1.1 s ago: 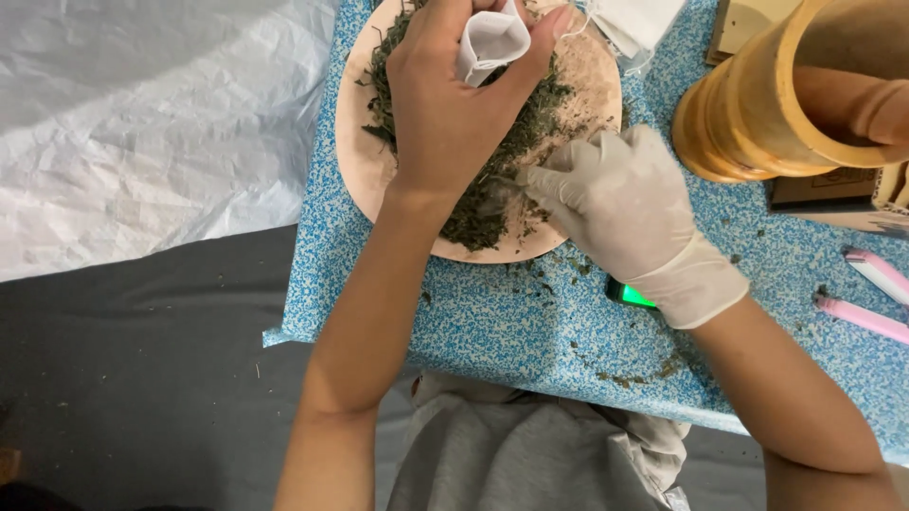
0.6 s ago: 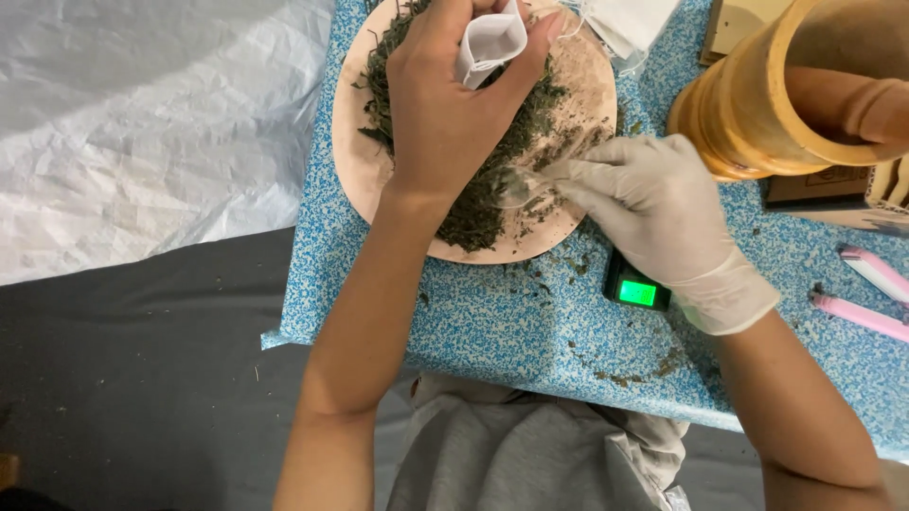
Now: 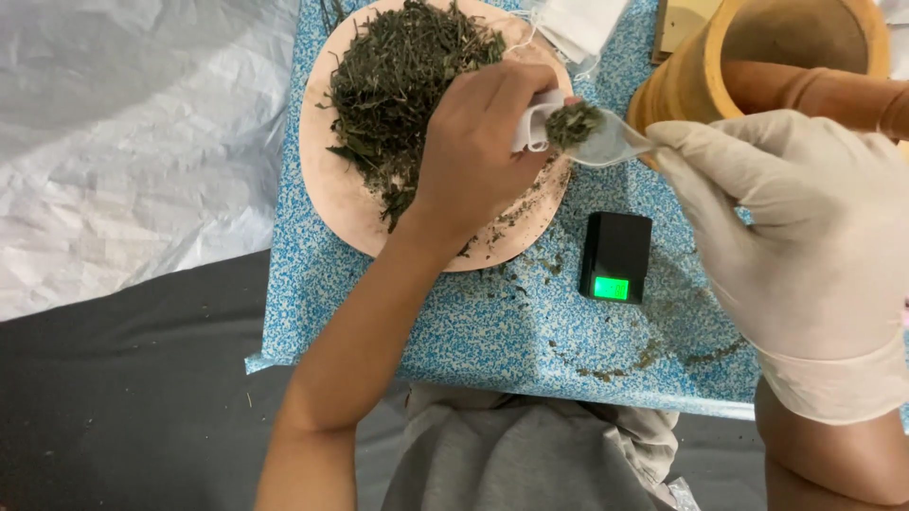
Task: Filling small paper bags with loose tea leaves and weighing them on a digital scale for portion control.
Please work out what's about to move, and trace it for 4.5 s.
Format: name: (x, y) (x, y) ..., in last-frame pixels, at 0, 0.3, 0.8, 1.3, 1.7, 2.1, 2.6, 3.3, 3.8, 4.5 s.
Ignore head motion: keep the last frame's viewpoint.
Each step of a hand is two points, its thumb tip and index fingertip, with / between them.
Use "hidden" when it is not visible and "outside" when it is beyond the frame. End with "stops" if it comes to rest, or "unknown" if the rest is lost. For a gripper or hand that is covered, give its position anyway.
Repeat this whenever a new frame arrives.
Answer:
small white drawstring tea bag: (537, 125) (551, 129) (563, 142) (572, 148) (519, 96) (414, 65) (416, 59) (526, 110) (548, 127) (431, 46)
clear plastic spoon: (608, 139) (591, 144) (579, 131) (598, 142) (639, 107) (528, 157) (470, 187) (610, 138) (588, 132) (562, 130)
left hand: (557, 119)/(552, 98) (581, 127)/(560, 106) (592, 144)/(592, 108) (575, 153)/(586, 125) (558, 91)/(537, 77) (458, 33)/(468, 47) (477, 36)/(461, 27) (534, 101)/(527, 82) (556, 110)/(551, 99) (497, 51)/(477, 24)
right hand: (663, 146)/(660, 122) (628, 141)/(640, 127) (612, 102)/(647, 132) (629, 82)/(634, 71) (716, 106)/(704, 58) (547, 146)/(565, 171) (497, 182)/(493, 169) (661, 146)/(665, 114) (626, 111)/(652, 125) (622, 153)/(617, 126)

